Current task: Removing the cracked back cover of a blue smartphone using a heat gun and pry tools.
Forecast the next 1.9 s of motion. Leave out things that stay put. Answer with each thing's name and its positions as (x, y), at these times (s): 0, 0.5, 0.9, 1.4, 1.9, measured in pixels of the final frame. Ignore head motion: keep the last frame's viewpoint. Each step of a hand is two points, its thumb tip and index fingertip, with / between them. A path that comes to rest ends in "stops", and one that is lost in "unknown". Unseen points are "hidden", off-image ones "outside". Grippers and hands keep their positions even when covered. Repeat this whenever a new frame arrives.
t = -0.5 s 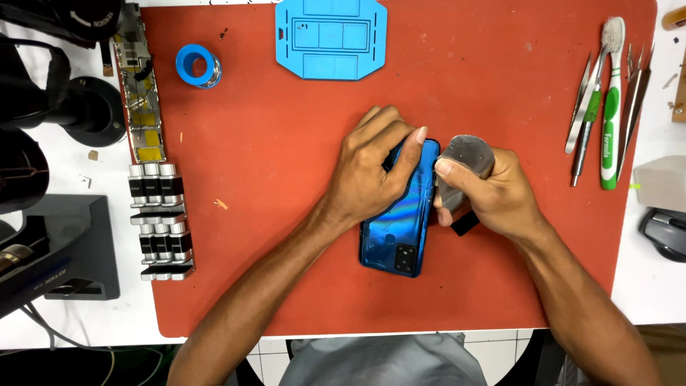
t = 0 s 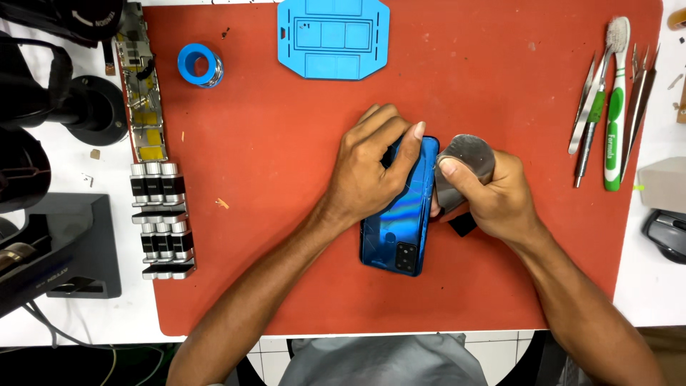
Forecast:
blue smartphone: (400, 207) (400, 209) (399, 211) (400, 214) (400, 221)
left hand: (421, 126)/(415, 146) (420, 127)/(413, 149) (422, 128)/(411, 154) (425, 131)/(413, 159) (430, 139)/(411, 169)
right hand: (433, 163)/(431, 179) (433, 167)/(429, 182) (438, 167)/(433, 181) (442, 166)/(437, 184) (443, 173)/(444, 194)

